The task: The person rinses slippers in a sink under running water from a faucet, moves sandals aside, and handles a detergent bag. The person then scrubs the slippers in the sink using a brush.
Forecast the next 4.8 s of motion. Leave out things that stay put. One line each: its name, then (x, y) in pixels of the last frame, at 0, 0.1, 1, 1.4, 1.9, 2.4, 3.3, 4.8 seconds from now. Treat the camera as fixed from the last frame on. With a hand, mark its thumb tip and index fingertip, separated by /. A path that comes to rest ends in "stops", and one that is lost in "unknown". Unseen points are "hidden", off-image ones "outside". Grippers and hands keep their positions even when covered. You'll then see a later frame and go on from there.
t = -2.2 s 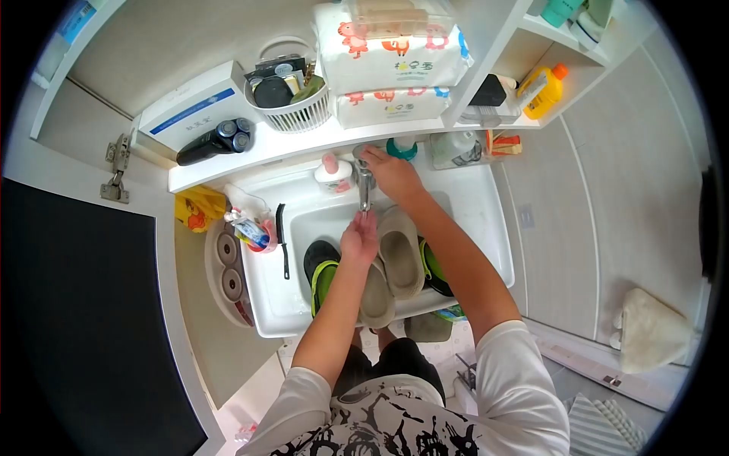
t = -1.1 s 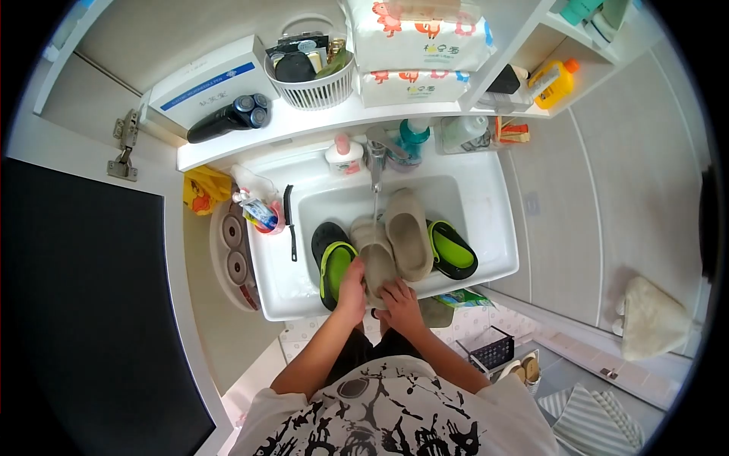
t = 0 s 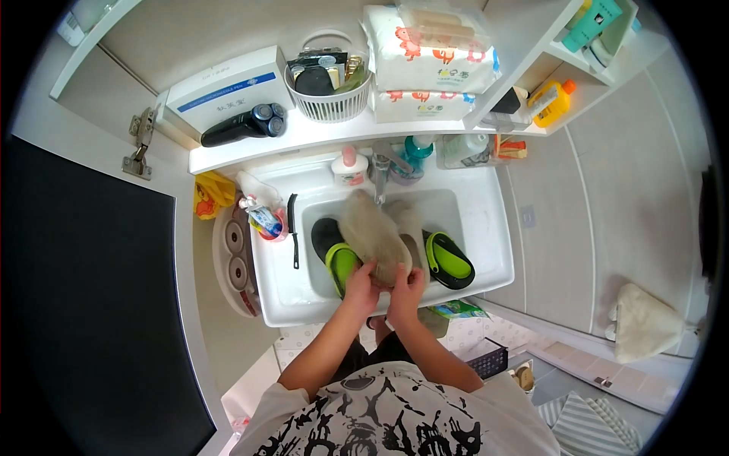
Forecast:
black and green clog: (335, 254) (335, 254) (340, 252) (341, 253) (331, 260) (343, 271) (409, 299) (451, 339)
black and green clog: (448, 260) (448, 260) (444, 253) (442, 255) (471, 251) (461, 269) (442, 305) (444, 329)
left hand: (375, 261)/(371, 251) (374, 255)/(370, 244) (348, 263)/(335, 250) (359, 273)/(326, 261) (335, 279)/(305, 262) (325, 305)/(333, 281) (389, 339)/(389, 308) (371, 345)/(371, 330)
right hand: (400, 265)/(401, 265) (406, 265)/(398, 265) (439, 270)/(455, 250) (442, 284)/(451, 258) (467, 287)/(483, 269) (471, 298)/(463, 289) (431, 351)/(427, 330) (431, 329)/(435, 346)

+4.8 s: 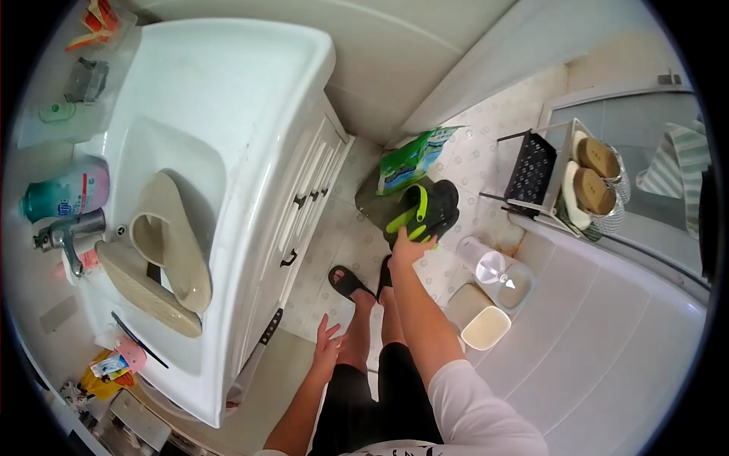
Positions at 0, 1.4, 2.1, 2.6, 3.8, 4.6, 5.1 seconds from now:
beige slipper: (146, 292) (142, 282) (164, 326) (142, 322) (157, 343) (142, 365) (146, 364)
beige slipper: (171, 239) (171, 239) (171, 239) (171, 239) (146, 296) (131, 284) (122, 286)
black and green clog: (439, 213) (350, 309) stops
black and green clog: (417, 210) (353, 255) stops
left hand: (338, 338)/(325, 316) (154, 338)/(165, 328) (158, 389)/(167, 373) (143, 389)/(159, 363) (149, 395)/(149, 366) (137, 412)/(134, 384) (142, 411)/(140, 383)
right hand: (403, 226)/(435, 234) (186, 376)/(159, 346) (167, 362)/(173, 336) (151, 399)/(138, 368) (119, 350)/(117, 332) (98, 321)/(102, 312) (84, 320)/(91, 311)

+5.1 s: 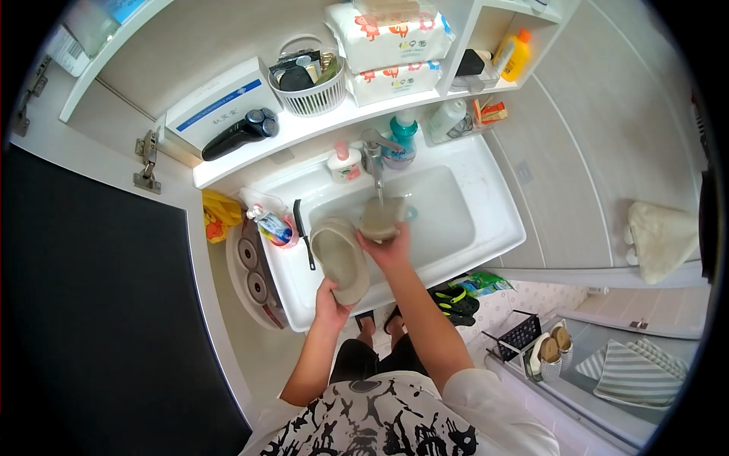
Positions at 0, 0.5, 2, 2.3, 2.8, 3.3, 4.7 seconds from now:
beige slipper: (339, 259) (350, 259) (376, 242) (382, 243) (378, 229) (354, 243) (360, 222)
beige slipper: (382, 218) (397, 234) (411, 239) (408, 240) (405, 233) (381, 243) (380, 239)
light blue scrub brush: (410, 213) (410, 213) (410, 213) hidden hidden hidden (458, 203)
left hand: (336, 281)/(345, 266) (349, 282)/(355, 273) (369, 269)/(377, 261) (373, 260)/(386, 254) (369, 235)/(382, 233) (349, 264)/(368, 255) (368, 266)/(369, 234)
right hand: (396, 219)/(379, 212) (391, 267)/(394, 256) (412, 266)/(413, 261) (411, 264)/(398, 263) (409, 248)/(397, 253) (394, 184)/(403, 158) (449, 230)/(451, 229)

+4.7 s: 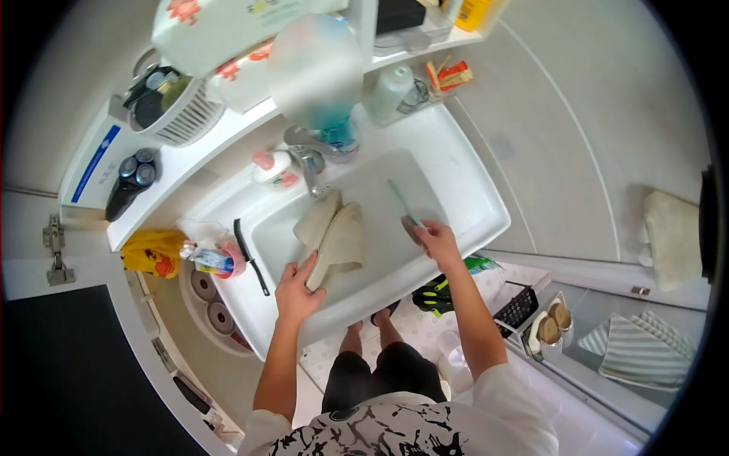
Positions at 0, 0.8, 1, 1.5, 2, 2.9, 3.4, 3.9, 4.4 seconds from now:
light blue scrub brush: (409, 219) (454, 267) (444, 260) (422, 257) (412, 268) (426, 335) (333, 326) (282, 304) (298, 264)
green detergent bag: (480, 264) (480, 264) (480, 264) (473, 264) (493, 274) (499, 345) (472, 300) (438, 243) (495, 216)
left hand: (320, 291)/(314, 254) (423, 278)/(414, 273) (426, 280)/(417, 285) (416, 287)/(412, 288) (410, 295)/(403, 300) (412, 332)/(407, 312) (403, 323)/(400, 316) (372, 312)/(367, 303) (306, 281)/(299, 279)
right hand: (414, 229)/(418, 224) (477, 274)/(453, 279) (472, 281)/(470, 280) (468, 262)/(462, 267) (492, 283)/(489, 285) (496, 352)/(477, 357) (458, 327)/(460, 291) (464, 300)/(442, 274) (512, 291)/(500, 267)

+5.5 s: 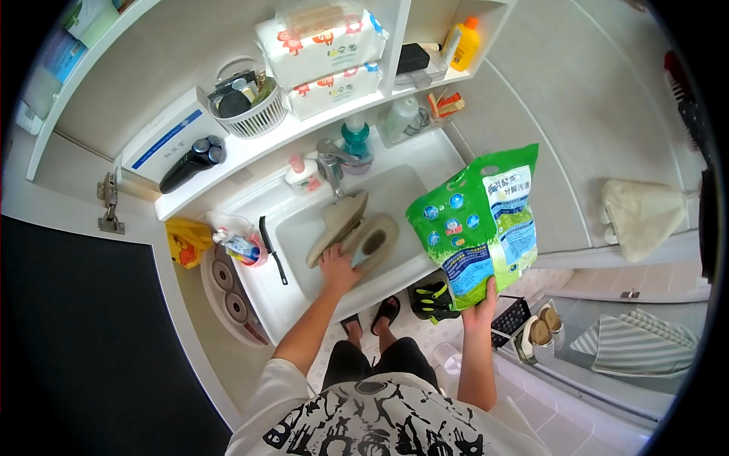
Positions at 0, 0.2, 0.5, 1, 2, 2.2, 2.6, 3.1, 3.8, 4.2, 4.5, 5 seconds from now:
beige slipper: (337, 225) (337, 225) (337, 225) (334, 224) (338, 243) (330, 259) stops
beige slipper: (370, 242) (366, 240) (359, 262) stops
light blue scrub brush: (369, 247) (364, 259) (333, 231) (306, 230) (297, 257) (301, 257) (293, 259) (288, 268) (293, 265) (282, 233) (289, 228) (303, 229)
green detergent bag: (478, 226) (479, 226) (481, 230) (485, 237) (462, 230) (465, 231) (440, 230) (376, 241) (362, 241) (360, 228) (359, 223) (357, 213)
left hand: (361, 269)/(347, 261) (350, 270)/(343, 264) (328, 253)/(319, 250) (312, 252)/(304, 249) (315, 269)/(308, 268) (319, 273)/(312, 273) (322, 274)/(316, 270) (318, 279)/(313, 275) (309, 279)/(298, 280) (308, 253)/(301, 245) (305, 248)/(298, 242) (309, 244)/(302, 231)
right hand: (493, 278)/(486, 263) (494, 279)/(487, 264) (495, 281)/(488, 266) (497, 287)/(492, 274) (485, 284)/(497, 272) (487, 286)/(500, 273) (467, 285)/(489, 271) (411, 278)/(431, 258) (394, 275)/(411, 258) (395, 263)/(411, 243) (396, 261)/(407, 241) (393, 253)/(406, 230)

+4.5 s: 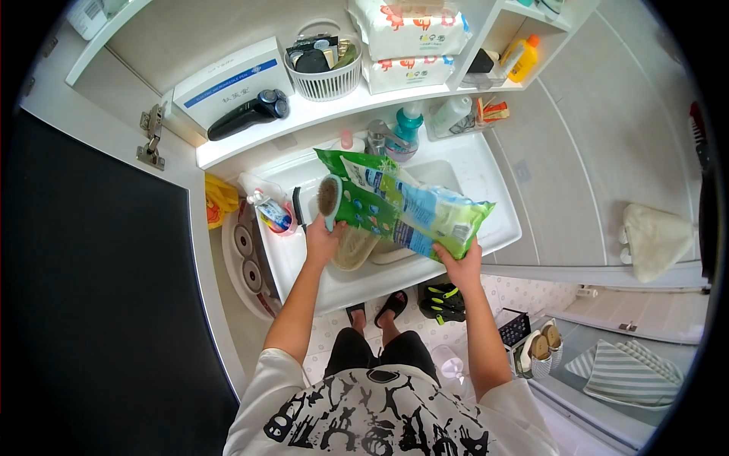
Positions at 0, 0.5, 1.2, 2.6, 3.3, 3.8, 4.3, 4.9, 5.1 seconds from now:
beige slipper: (391, 252) (391, 252) (391, 252) (425, 235) (419, 224) (417, 231) stops
light blue scrub brush: (329, 201) (347, 202) (359, 194) (418, 238) (419, 231) (396, 206) (400, 205) (428, 191) (428, 193)
green detergent bag: (404, 205) (405, 195) (410, 193) (514, 235) (518, 238) (518, 238) (505, 229) (492, 213) (485, 210)
left hand: (342, 223)/(337, 216) (350, 218)/(345, 205) (352, 212)/(352, 199) (412, 255)/(404, 245) (407, 247)/(407, 226) (396, 224)/(385, 209) (412, 224)/(410, 203) (420, 204)/(426, 187) (421, 200)/(428, 187)
right hand: (437, 246)/(450, 229) (436, 238)/(450, 218) (438, 238)/(453, 219) (517, 289)/(536, 285) (520, 292)/(539, 290) (520, 292)/(538, 289) (510, 285)/(524, 280) (502, 267)/(516, 257) (495, 264)/(509, 251)

